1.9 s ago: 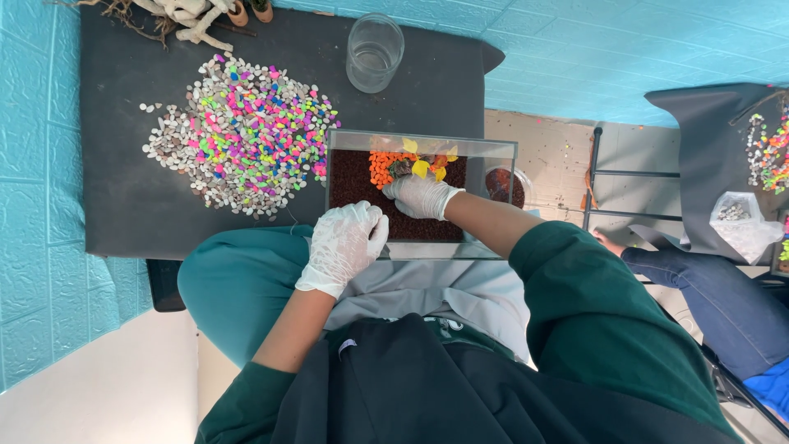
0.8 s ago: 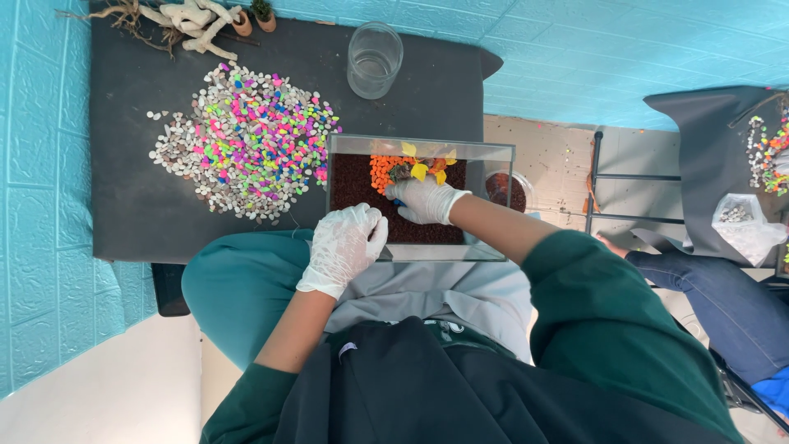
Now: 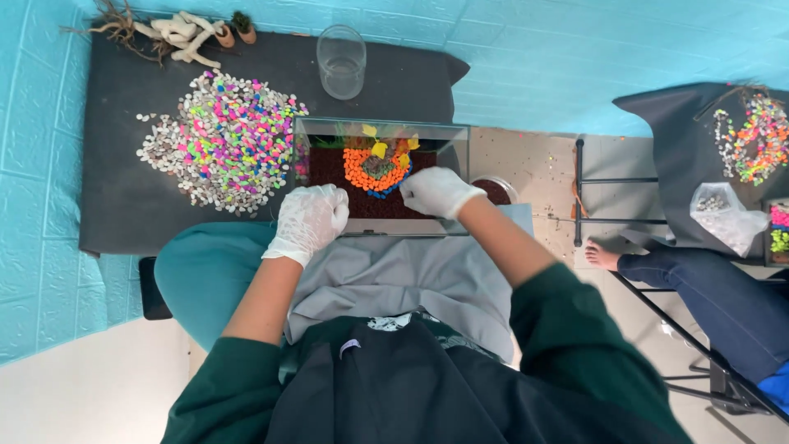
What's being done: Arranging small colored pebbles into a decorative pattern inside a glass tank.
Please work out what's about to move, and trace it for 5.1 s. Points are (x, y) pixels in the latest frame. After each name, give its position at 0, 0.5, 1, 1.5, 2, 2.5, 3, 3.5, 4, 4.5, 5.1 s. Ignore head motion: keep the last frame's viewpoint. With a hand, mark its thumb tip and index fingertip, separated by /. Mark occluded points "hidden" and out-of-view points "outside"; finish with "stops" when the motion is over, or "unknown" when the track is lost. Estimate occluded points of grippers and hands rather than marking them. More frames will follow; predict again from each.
left hand: (343, 202)/(337, 207) (343, 196)/(336, 206) (343, 196)/(334, 205) (343, 198)/(335, 205) (347, 197)/(338, 205) (348, 198)/(338, 206) (349, 200)/(341, 205) (255, 169)/(272, 159) (196, 180)/(200, 173) (205, 175)/(196, 171) (202, 165)/(192, 153)
right hand: (408, 205)/(411, 201) (391, 200)/(391, 187) (389, 197)/(393, 188) (389, 195)/(392, 186) (384, 198)/(388, 188) (383, 196)/(388, 187) (375, 199)/(378, 190) (370, 205)/(376, 198) (383, 191)/(388, 185) (411, 172)/(410, 171) (436, 176)/(430, 177)

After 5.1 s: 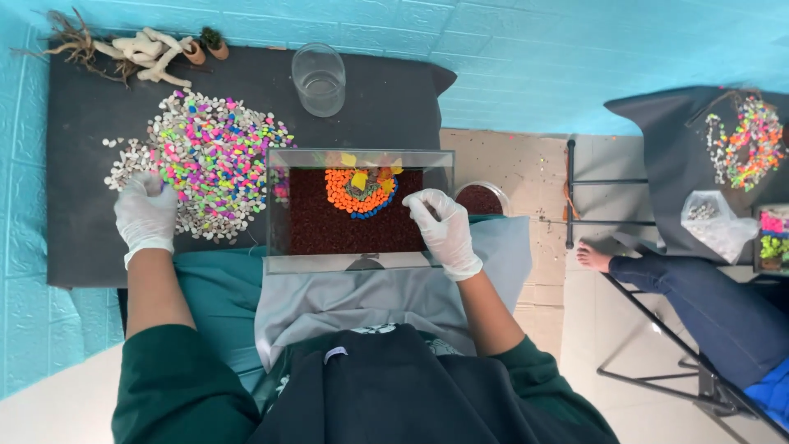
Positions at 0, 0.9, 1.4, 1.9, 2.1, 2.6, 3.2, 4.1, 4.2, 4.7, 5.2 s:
left hand: (170, 192)/(158, 180) (346, 204)/(346, 206) (339, 213)/(345, 210) (345, 211)/(340, 203) (346, 210)/(340, 203) (349, 211)/(343, 207) (348, 209)/(341, 205) (235, 189)/(234, 185) (227, 182)/(227, 182) (232, 170)/(231, 161) (211, 164)/(215, 165)
right hand: (414, 206)/(407, 206) (414, 201)/(414, 204) (412, 202)/(411, 203) (410, 201)/(411, 204) (410, 200)/(408, 203) (407, 200)/(408, 202) (402, 201)/(402, 202) (374, 212)/(386, 202) (372, 214)/(386, 206) (363, 217)/(379, 209) (383, 217)/(389, 207)

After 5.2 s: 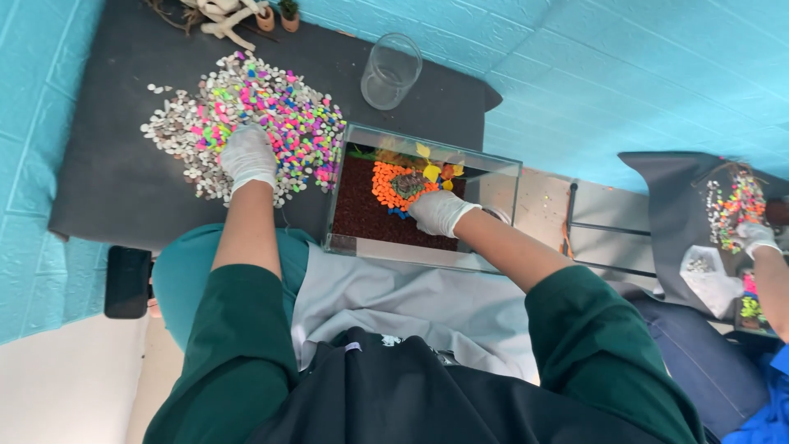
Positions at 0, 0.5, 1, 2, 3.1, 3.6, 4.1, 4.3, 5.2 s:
left hand: (258, 142)/(260, 144) (276, 136)/(274, 133) (292, 121)/(294, 117) (339, 114)/(336, 123) (275, 133)/(281, 126) (290, 140)/(293, 136) (282, 138)/(280, 136) (282, 133)/(280, 135) (405, 162)/(404, 165)
right hand: (418, 228)/(424, 220) (408, 225)/(414, 215) (407, 229)/(418, 222) (413, 213)/(415, 211) (403, 211)/(408, 210) (401, 219)/(408, 216) (432, 227)/(432, 224) (435, 224)/(431, 220) (421, 218)/(417, 210)

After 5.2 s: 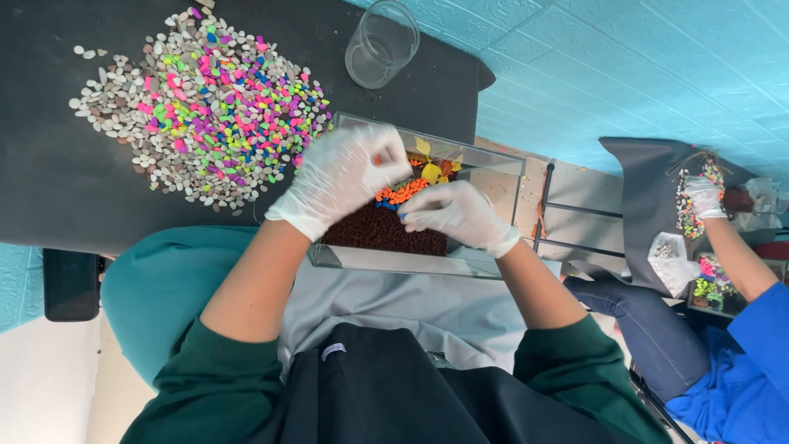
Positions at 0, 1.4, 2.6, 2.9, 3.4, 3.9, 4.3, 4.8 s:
left hand: (399, 161)/(398, 165) (337, 95)/(336, 82) (268, 136)/(268, 131) (259, 136)/(258, 137) (258, 135)/(257, 132) (291, 129)/(263, 115) (280, 130)/(273, 123) (263, 130)/(270, 126)
right hand: (411, 218)/(407, 208) (409, 198)/(406, 197) (399, 211)/(404, 204) (401, 207)/(407, 203) (384, 209)/(389, 196) (383, 210)/(385, 197) (379, 205)/(376, 201) (388, 201)/(386, 194)

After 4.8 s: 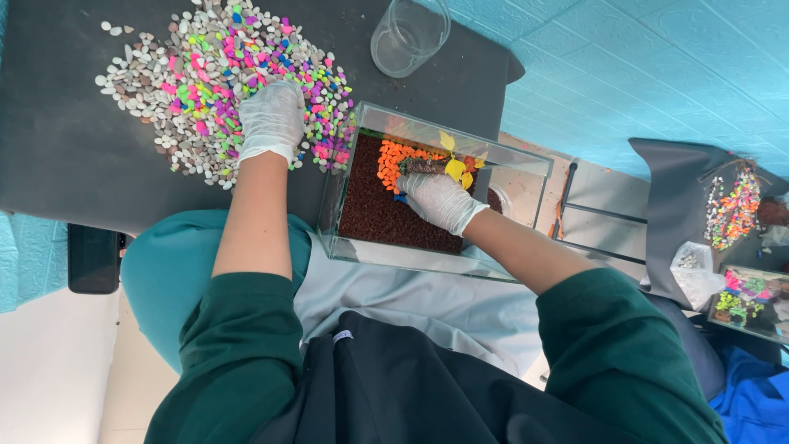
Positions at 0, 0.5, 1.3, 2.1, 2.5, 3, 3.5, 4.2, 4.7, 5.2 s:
left hand: (289, 119)/(296, 115) (298, 117)/(303, 113) (297, 115)/(301, 111) (291, 106)/(296, 101) (355, 144)/(354, 132) (385, 189)/(387, 187) (375, 195)/(376, 187) (396, 194)/(394, 193) (389, 200)/(377, 194) (395, 199)/(382, 194)
right hand: (411, 197)/(410, 190) (409, 194)/(417, 193) (407, 192)/(417, 194) (417, 219)/(426, 213) (578, 227)/(572, 220) (495, 187)/(490, 184) (513, 191)/(507, 187) stops

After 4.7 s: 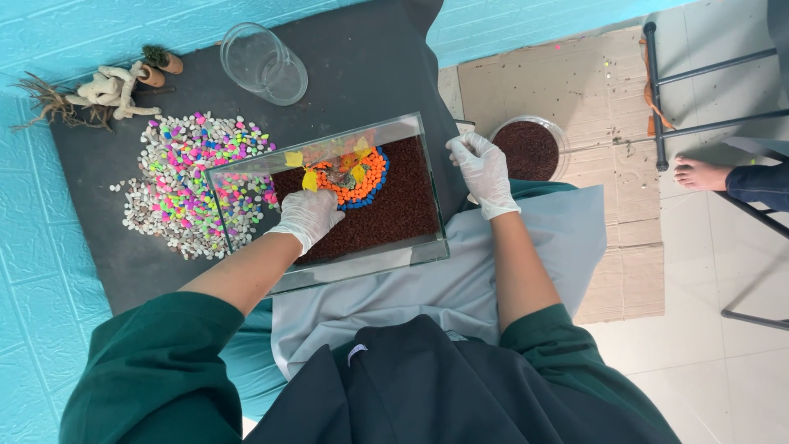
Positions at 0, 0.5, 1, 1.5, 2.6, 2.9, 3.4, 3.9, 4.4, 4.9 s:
left hand: (338, 214)/(324, 215) (344, 211)/(329, 213) (343, 213)/(327, 212) (355, 208)/(339, 212) (365, 207)/(347, 212) (364, 212)/(348, 212) (154, 182)/(152, 178) (215, 187)/(214, 177) (185, 183)/(183, 180) (344, 233)/(348, 222)
right hand: (455, 148)/(448, 147) (453, 150)/(447, 148) (452, 149)/(446, 147) (453, 149)/(447, 148) (453, 149)/(448, 148) (453, 147)/(450, 148) (432, 146)/(435, 146) (428, 150)/(428, 150) (422, 151)/(423, 149) (431, 150)/(430, 150)

